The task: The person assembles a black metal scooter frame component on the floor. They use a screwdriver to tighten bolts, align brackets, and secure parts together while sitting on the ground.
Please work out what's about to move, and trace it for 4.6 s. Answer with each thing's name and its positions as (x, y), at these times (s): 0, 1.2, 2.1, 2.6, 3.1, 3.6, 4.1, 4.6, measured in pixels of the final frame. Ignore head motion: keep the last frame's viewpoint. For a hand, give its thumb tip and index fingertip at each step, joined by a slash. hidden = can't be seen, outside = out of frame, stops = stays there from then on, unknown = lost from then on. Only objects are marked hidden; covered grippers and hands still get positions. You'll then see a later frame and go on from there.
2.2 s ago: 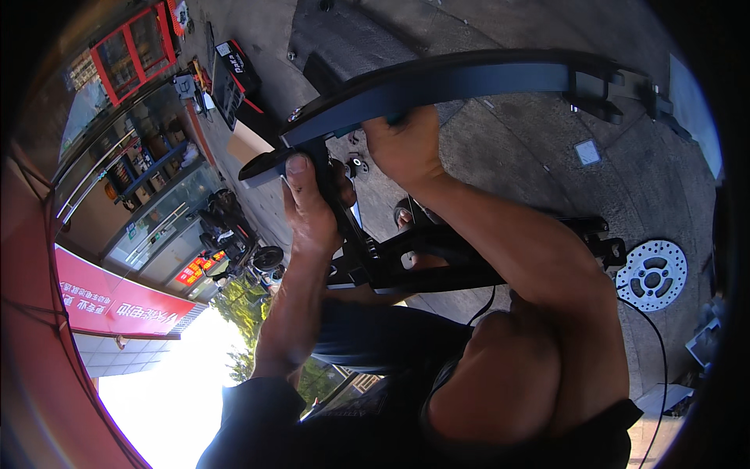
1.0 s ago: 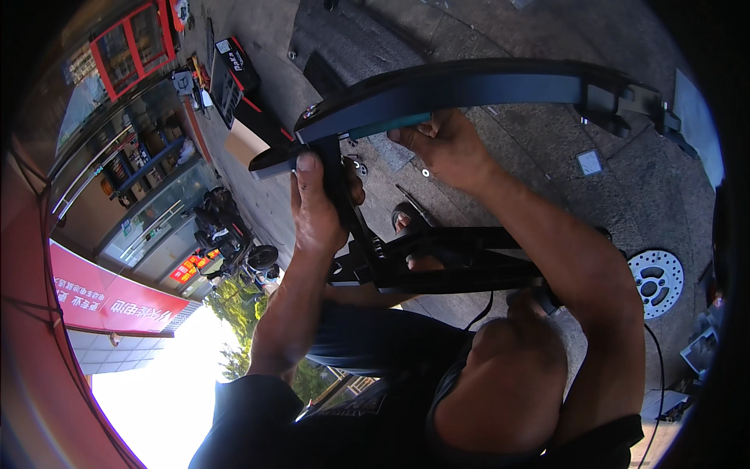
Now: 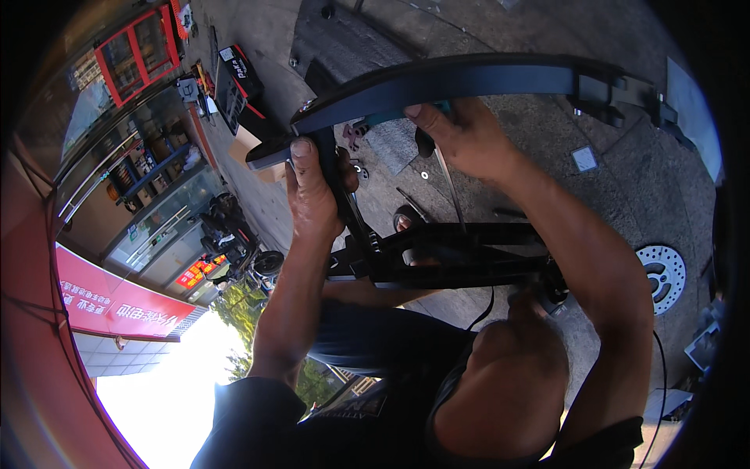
black metal scooter swingarm with bracket: (354, 223) (359, 217) (354, 221) (357, 237) (364, 265) (357, 275) (359, 272) (354, 254)
teal T-handle hex wrench: (431, 141) (464, 140) (457, 130) (458, 141) (474, 152) (482, 145) (474, 142) (497, 150)
left hand: (286, 145)/(327, 136) (307, 147)/(337, 147) (308, 162)/(339, 154) (315, 194)/(328, 174) (342, 236)/(326, 192) (350, 232)/(333, 192) (352, 232)/(338, 193) (345, 208)/(333, 175)
right hand: (407, 102)/(412, 111) (518, 116)/(515, 106) (507, 104)/(503, 98) (521, 106)/(491, 114) (516, 121)/(488, 126) (512, 126)/(493, 128) (469, 110)/(485, 135) (526, 116)/(522, 102)

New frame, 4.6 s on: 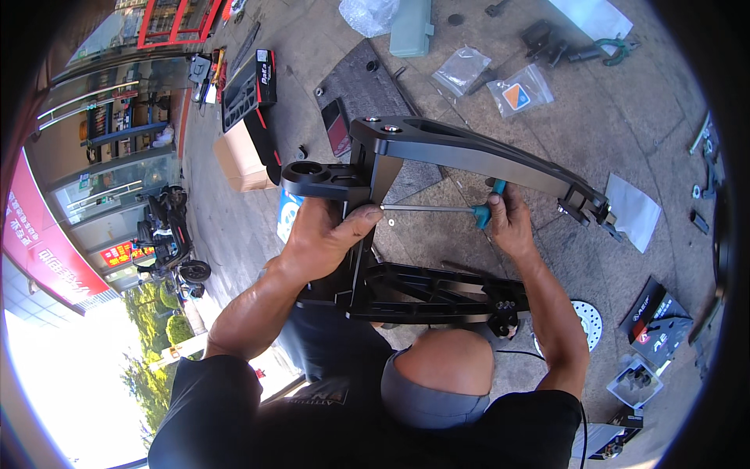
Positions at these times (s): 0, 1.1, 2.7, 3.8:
black metal scooter swingarm with bracket: (363, 240) (315, 249) (335, 195) (328, 197)
teal T-handle hex wrench: (463, 210) (438, 197) hidden hidden
left hand: (372, 203)/(367, 181) (324, 326)/(243, 189) (317, 274)/(286, 154) (289, 283)/(276, 178)
right hand: (491, 190)/(490, 182) (494, 209)/(473, 186) (412, 186)/(408, 168) (388, 205)/(376, 191)

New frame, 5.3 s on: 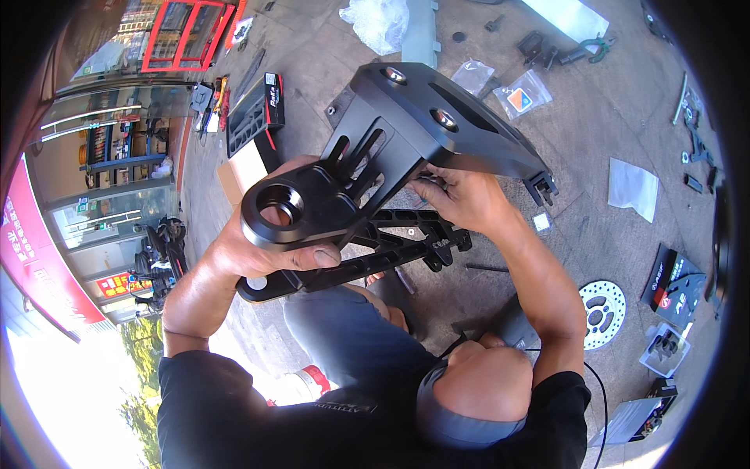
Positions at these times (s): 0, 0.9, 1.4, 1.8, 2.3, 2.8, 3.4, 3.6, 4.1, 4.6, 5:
black metal scooter swingarm with bracket: (381, 170) (362, 161) (370, 140) (363, 135) (382, 145) (374, 151) (374, 155) (364, 161) (356, 164) (356, 164) (373, 159)
teal T-handle hex wrench: (431, 178) (402, 274) (392, 250) (402, 250) (386, 178) hidden hidden hidden hidden hidden hidden
left hand: (334, 264)/(336, 173) (316, 254)/(304, 148) (313, 254)/(285, 141) (309, 255)/(272, 141) (326, 242)/(317, 145) (310, 255)/(304, 161) (294, 244)/(327, 158) (262, 172)/(315, 173) (298, 261)/(290, 156) (302, 262)/(277, 154) (283, 229)/(332, 174)
right hand: (414, 183)/(408, 168) (355, 185)/(345, 211) (334, 163)/(316, 177) (344, 162)/(328, 175) (392, 190)/(382, 176) (390, 181)/(384, 175) (381, 166)/(380, 152) (380, 172)/(379, 154) (380, 180)/(374, 154) (373, 179)/(365, 154) (376, 183)/(371, 170)

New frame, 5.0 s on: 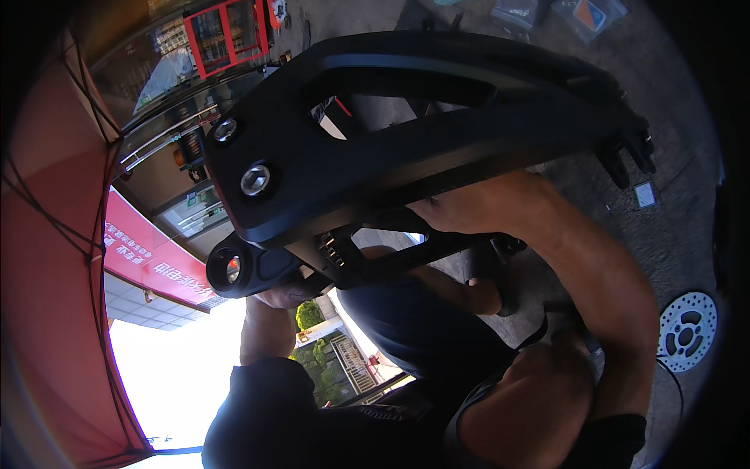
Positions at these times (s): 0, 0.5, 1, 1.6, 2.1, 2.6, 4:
black metal scooter swingarm with bracket: (375, 164) (375, 177) (373, 181) (370, 178) hidden hidden hidden
left hand: (269, 285)/(337, 191) (281, 282)/(331, 187) (287, 279)/(327, 186) (290, 282)/(324, 192) unknown
right hand: (396, 184)/(389, 168) (379, 203)/(377, 192) (389, 217)/(376, 193) (389, 223)/(378, 195) (391, 211)/(369, 174) (365, 203)/(362, 188) (469, 156)/(467, 141)

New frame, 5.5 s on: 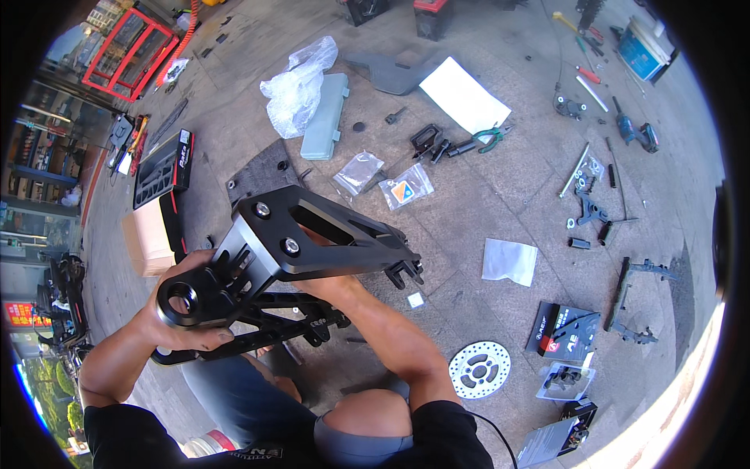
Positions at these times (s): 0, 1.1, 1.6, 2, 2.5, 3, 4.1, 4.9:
black metal scooter swingarm with bracket: (287, 258) (251, 256) (233, 278) (225, 272) (220, 261) (254, 261) (252, 255) (268, 259)
teal T-handle hex wrench: hidden hidden hidden (338, 302) (329, 303) hidden (389, 291) (389, 291)
left hand: (223, 343)/(225, 258) (198, 335)/(183, 260) (183, 343)/(168, 275) (166, 334)/(158, 279) (149, 325)/(146, 277) (158, 280)/(204, 261) (219, 340)/(197, 243) (229, 344)/(211, 255)
right hand: (285, 260)/(281, 249) (274, 260)/(269, 244) (264, 272)/(263, 269) (272, 283)/(268, 275) (227, 289)/(208, 279) (299, 282)/(293, 276) (236, 289)/(226, 304) (249, 291)/(236, 304)

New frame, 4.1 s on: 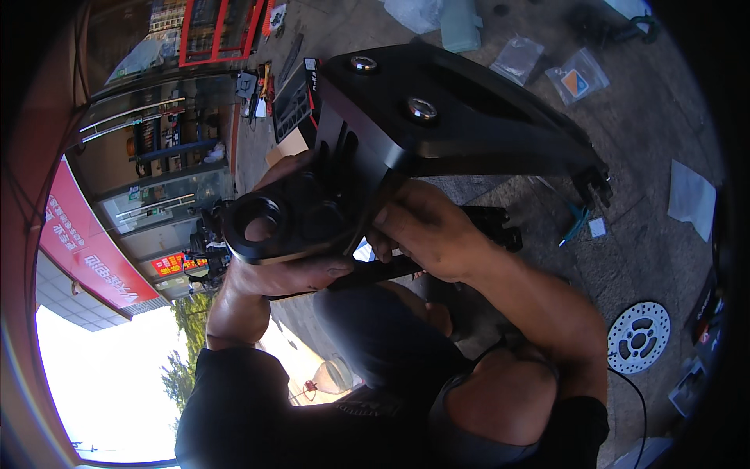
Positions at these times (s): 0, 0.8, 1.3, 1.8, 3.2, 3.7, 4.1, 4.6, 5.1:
black metal scooter swingarm with bracket: (387, 158) (406, 160) (400, 161) (401, 154) (399, 155) (400, 161) (391, 167) (386, 170) (382, 173)
left hand: (339, 274)/(312, 154) (352, 279)/(328, 164) (349, 272)/(326, 165) (348, 271)/(324, 162) (351, 269)/(305, 169) (350, 265)/(304, 173) (342, 270)/(297, 173) (333, 272)/(277, 179) (319, 272)/(268, 177)
right hand: (365, 205)/(356, 225) (383, 206)/(370, 225) (386, 209)/(372, 224) (381, 203)/(370, 228) (379, 203)/(371, 221) (375, 201)/(369, 224) (367, 200)/(360, 216) (357, 207)/(352, 234) (356, 211)/(352, 236)

